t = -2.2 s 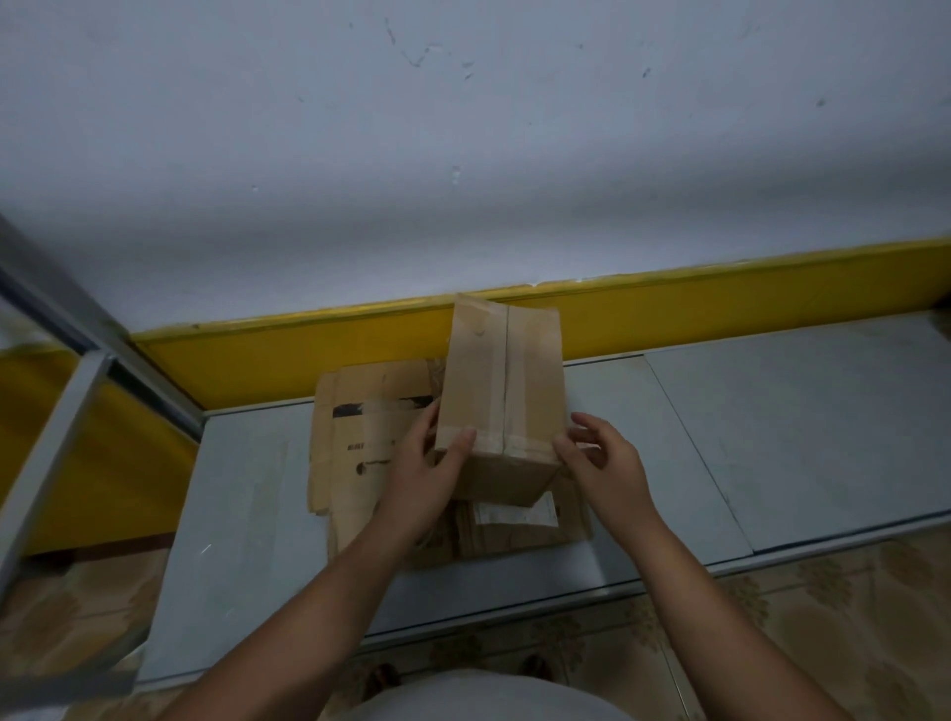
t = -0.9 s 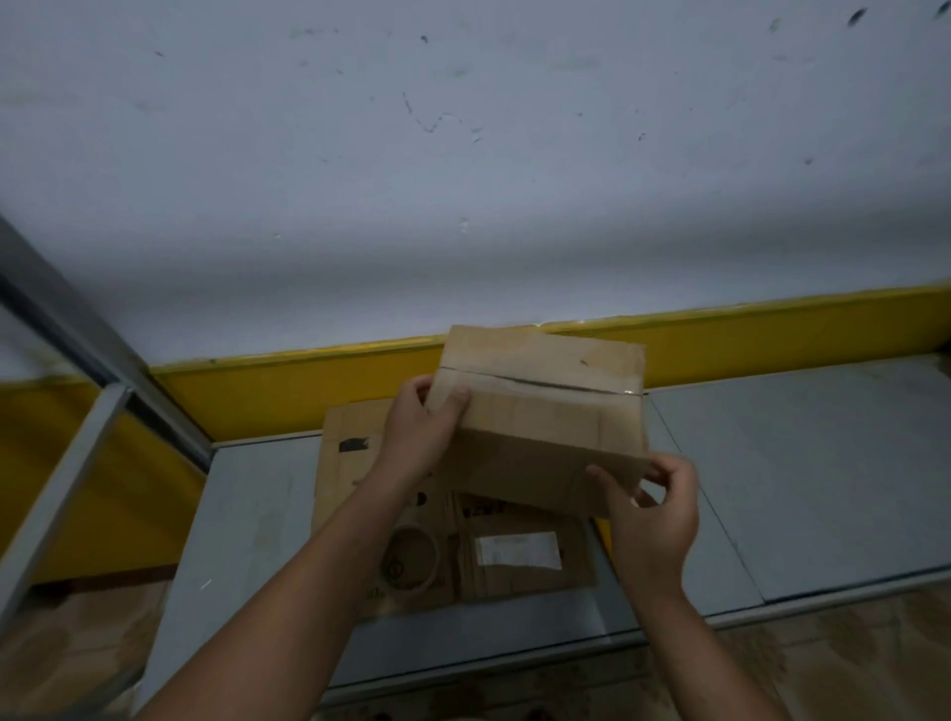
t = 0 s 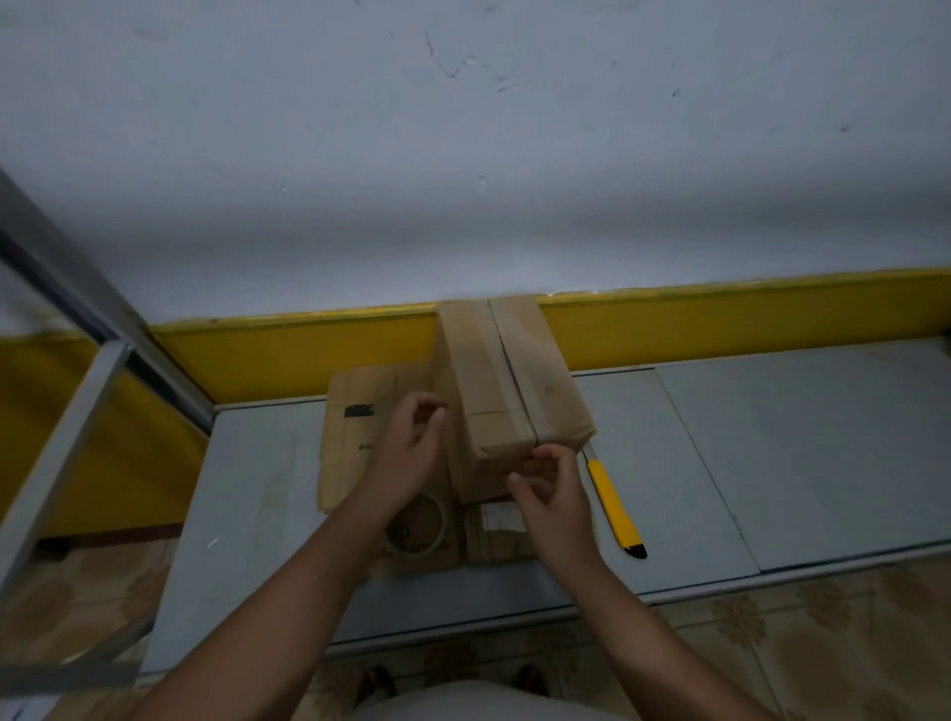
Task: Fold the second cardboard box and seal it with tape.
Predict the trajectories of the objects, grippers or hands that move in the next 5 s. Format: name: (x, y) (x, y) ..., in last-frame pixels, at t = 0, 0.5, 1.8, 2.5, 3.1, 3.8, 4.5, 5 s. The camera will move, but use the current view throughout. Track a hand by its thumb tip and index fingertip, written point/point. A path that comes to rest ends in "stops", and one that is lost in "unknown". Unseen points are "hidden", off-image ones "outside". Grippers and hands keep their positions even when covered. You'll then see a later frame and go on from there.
small brown cardboard box: (510, 394) (418, 385) stops
roll of clear tape: (415, 523) (412, 517) (401, 368) (415, 411) (415, 421) (418, 438) (391, 485) (296, 470)
left hand: (443, 408)/(448, 404) (408, 566)/(420, 549) (428, 413)/(428, 399) (416, 467)/(423, 448) (418, 472)/(424, 451) (419, 463)/(436, 439) (389, 461)/(370, 499) (341, 433)/(278, 464)
right hand: (511, 477)/(530, 456) (571, 454)/(601, 435) (455, 400)/(463, 353) (466, 400)/(459, 374) (470, 386)/(467, 394) (473, 411)/(483, 411) (529, 419)/(522, 411) (553, 413)/(548, 413)

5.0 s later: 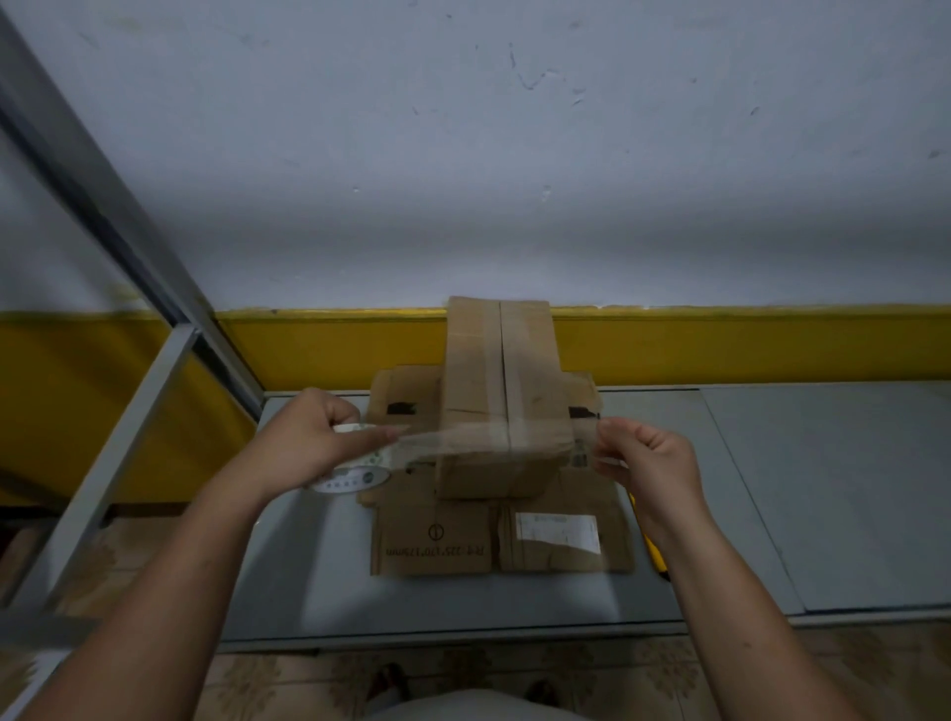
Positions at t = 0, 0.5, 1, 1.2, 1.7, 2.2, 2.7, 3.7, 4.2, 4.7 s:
small brown cardboard box: (502, 397) (502, 397) (502, 397) (502, 397) (498, 396) (517, 402) (541, 395) (515, 413) stops
roll of clear tape: (351, 461) (351, 458) (373, 474) (381, 475) (384, 484) (424, 524) (499, 537) (468, 545) (451, 543) (449, 541)
yellow utility knife: (649, 538) (649, 538) (649, 538) (649, 538) (649, 538) (649, 538) (649, 538) (639, 476) (541, 531) (530, 526)
left hand: (399, 429)/(335, 453) (400, 432)/(353, 448) (414, 448)/(381, 457) (418, 449)/(415, 440) (422, 446)/(427, 454) (477, 465)/(472, 472) (543, 471)/(536, 486) (508, 478)/(505, 495) (497, 485)/(495, 506) (490, 494)/(480, 513)
right hand: (603, 427)/(597, 427) (589, 434)/(585, 435) (575, 445)/(575, 451) (580, 445)/(577, 455) (567, 440)/(572, 438) (602, 432)/(589, 423) (654, 406)/(628, 399) (633, 469)/(619, 508) (550, 533)/(557, 599) (533, 526)/(547, 580)

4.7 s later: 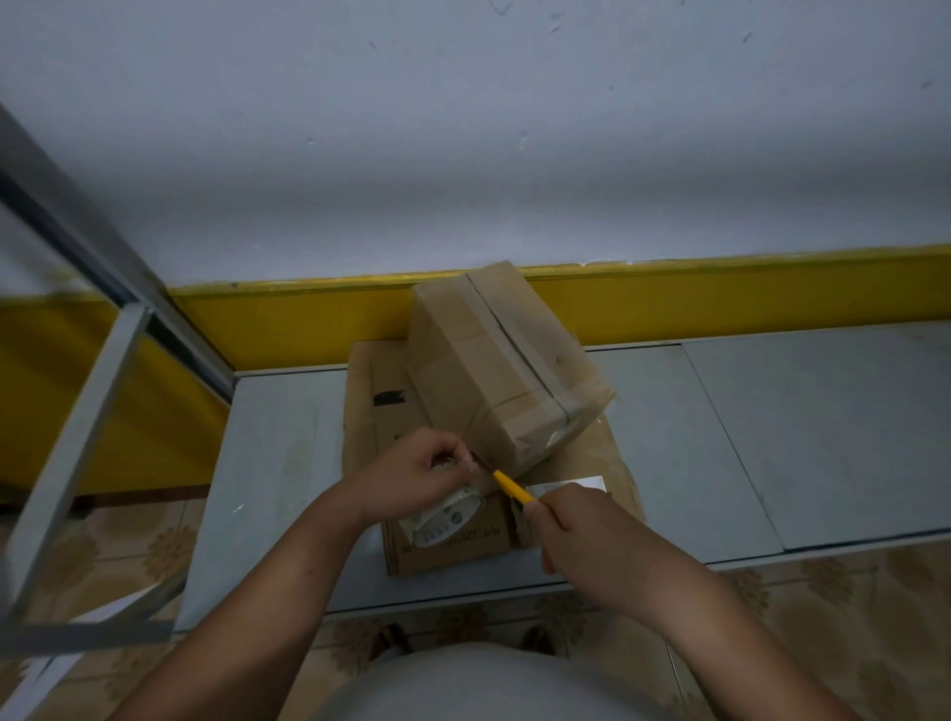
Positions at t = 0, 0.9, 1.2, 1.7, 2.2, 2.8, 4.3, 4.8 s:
small brown cardboard box: (505, 372) (505, 372) (505, 372) (505, 372) (505, 372) (505, 372) (493, 393) (491, 394)
roll of clear tape: (440, 514) (393, 473) (382, 463) (386, 465) (385, 468) (380, 462) hidden hidden
yellow utility knife: (523, 497) (588, 460) (579, 464) (580, 464) (587, 472) stops
left hand: (479, 464)/(470, 484) (415, 448)/(423, 428) (413, 495)/(430, 484) (398, 498)/(442, 472) (407, 505)/(444, 485) (416, 499)/(427, 469) (462, 488)/(433, 472) (445, 479)/(422, 485)
right hand: (526, 495)/(542, 547) (584, 475)/(580, 475) (584, 479)/(580, 484) (581, 469)/(580, 466) (617, 384)/(599, 380) (585, 398)/(583, 385) (563, 456)/(551, 435) (567, 458)/(570, 457)

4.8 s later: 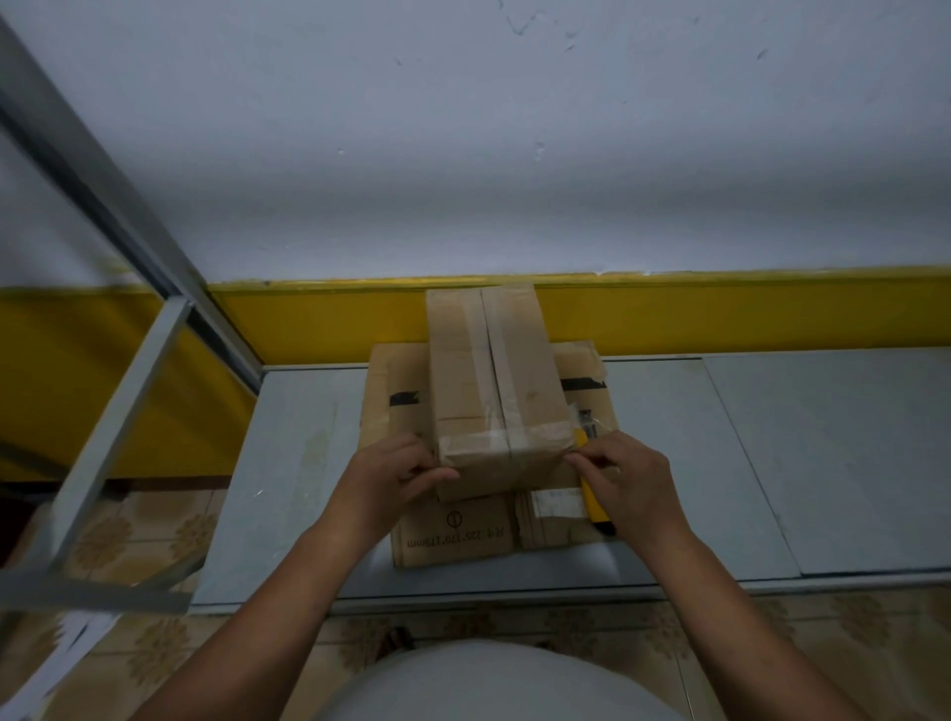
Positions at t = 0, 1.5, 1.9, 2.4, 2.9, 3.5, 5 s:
small brown cardboard box: (498, 392) (495, 396) (498, 385) (494, 386) (497, 384) (470, 370) (472, 386)
left hand: (449, 472)/(427, 478) (424, 475)/(413, 482) (428, 447)/(406, 436) (432, 461)/(487, 422) (475, 460)/(493, 427) (466, 363)/(432, 352) (344, 312)/(377, 309)
right hand: (571, 461)/(575, 460) (554, 478)/(567, 486) (554, 451)/(565, 424) (553, 458)/(503, 415) (527, 463)/(513, 416) (517, 413)/(526, 370) (547, 445)/(542, 382)

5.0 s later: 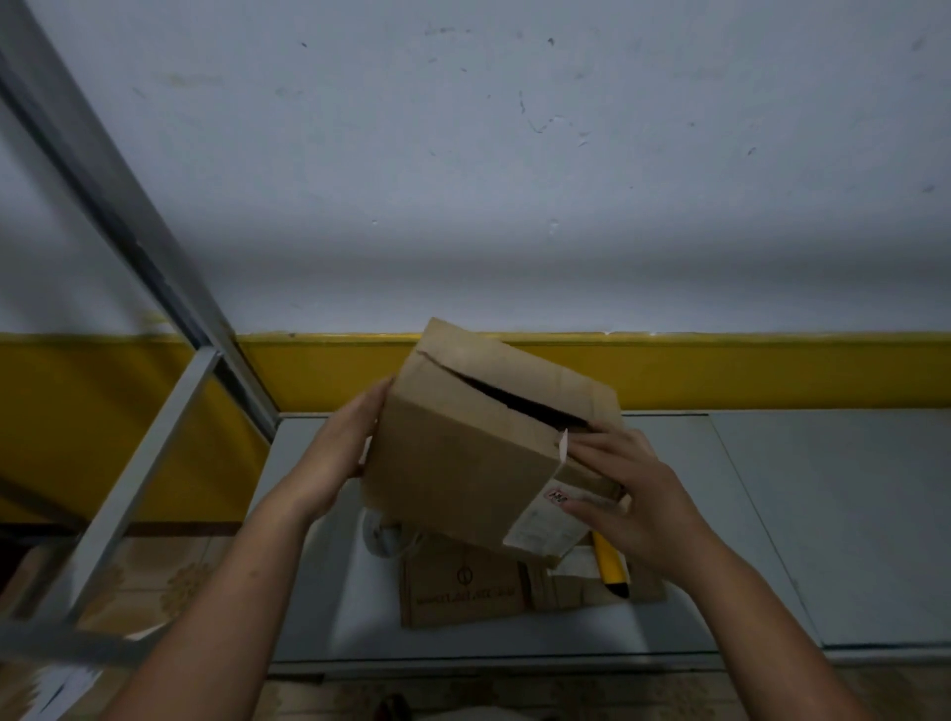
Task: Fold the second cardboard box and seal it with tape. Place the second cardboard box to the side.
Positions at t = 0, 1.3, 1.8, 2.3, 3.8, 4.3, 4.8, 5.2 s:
small brown cardboard box: (490, 443) outside outside outside outside outside outside outside
left hand: (377, 373)/(402, 368) outside outside outside outside outside outside outside
right hand: (563, 504)/(559, 442) outside outside outside outside outside outside outside

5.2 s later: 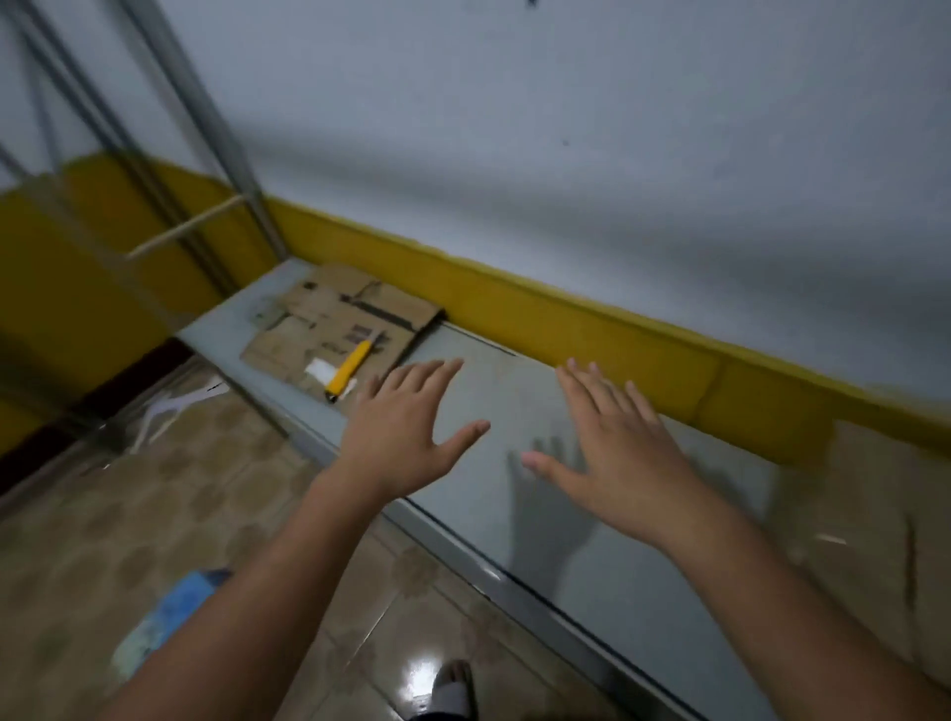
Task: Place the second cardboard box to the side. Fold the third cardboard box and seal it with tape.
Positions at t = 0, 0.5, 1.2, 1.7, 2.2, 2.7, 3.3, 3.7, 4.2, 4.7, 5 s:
roll of clear tape: (267, 312) (267, 312) (267, 312) (267, 312) (256, 313) (237, 293) (227, 286) (227, 286) (227, 286) (227, 286) hidden
yellow utility knife: (352, 364) (352, 364) (352, 364) (352, 364) (352, 364) (328, 341) (327, 348) (331, 354) (243, 305) stops
printed cardboard box with black stripe: (342, 330) (342, 330) (342, 330) (342, 330) (342, 330) (342, 330) (333, 344) (340, 348) (339, 341) (313, 313) (288, 282)
left hand: (485, 418)/(459, 357) (108, 441)/(93, 404) (63, 315)/(56, 305) (189, 256)/(201, 240) (242, 326)/(269, 297) (238, 304)/(254, 284) (260, 333)/(279, 315) (240, 373)/(279, 333) (236, 338)/(257, 340) (217, 259)/(240, 265) (184, 222)/(208, 208)
right hand: (524, 446)/(562, 356) (154, 454)/(190, 372) (98, 310)/(121, 272) (196, 247)/(228, 222) (253, 277)/(289, 268) (309, 333)/(334, 330) (341, 378)/(354, 372) (362, 384)/(390, 385) (293, 391)/(312, 370) (289, 299)/(305, 305) (245, 206)/(267, 216)

